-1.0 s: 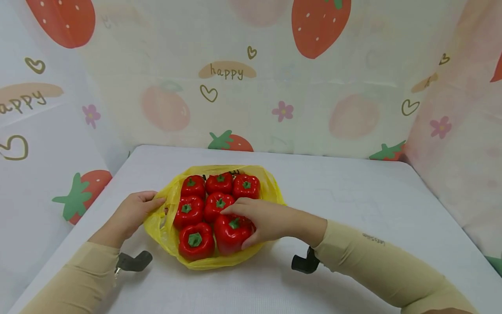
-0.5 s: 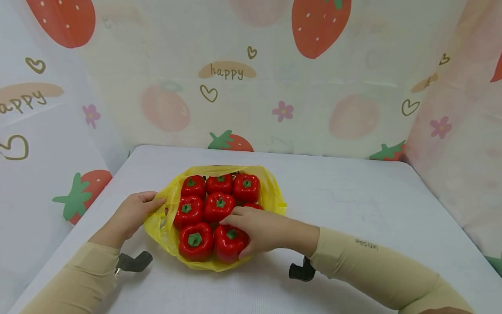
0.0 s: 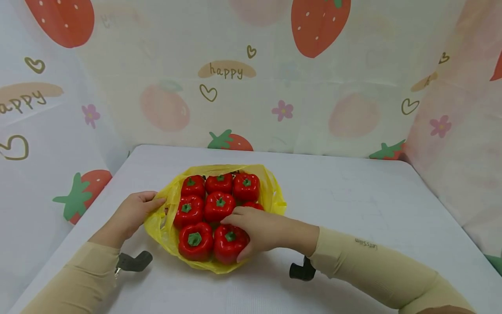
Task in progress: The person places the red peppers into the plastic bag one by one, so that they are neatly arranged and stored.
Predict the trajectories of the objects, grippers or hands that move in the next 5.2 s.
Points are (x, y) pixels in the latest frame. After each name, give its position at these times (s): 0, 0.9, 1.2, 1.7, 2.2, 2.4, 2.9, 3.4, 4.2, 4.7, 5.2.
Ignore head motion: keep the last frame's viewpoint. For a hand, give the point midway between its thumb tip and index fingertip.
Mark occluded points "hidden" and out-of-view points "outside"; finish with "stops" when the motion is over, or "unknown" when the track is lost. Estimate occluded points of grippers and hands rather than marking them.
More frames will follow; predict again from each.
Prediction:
red bell pepper: (253, 208) (248, 218) (247, 219) (248, 220) (248, 218) (248, 214) (250, 210) (251, 210) (252, 206) stops
right hand: (227, 237) (245, 217) (242, 217) (243, 216) (246, 206) (248, 203) (252, 200) (247, 198) (230, 244) (232, 235) (232, 230)

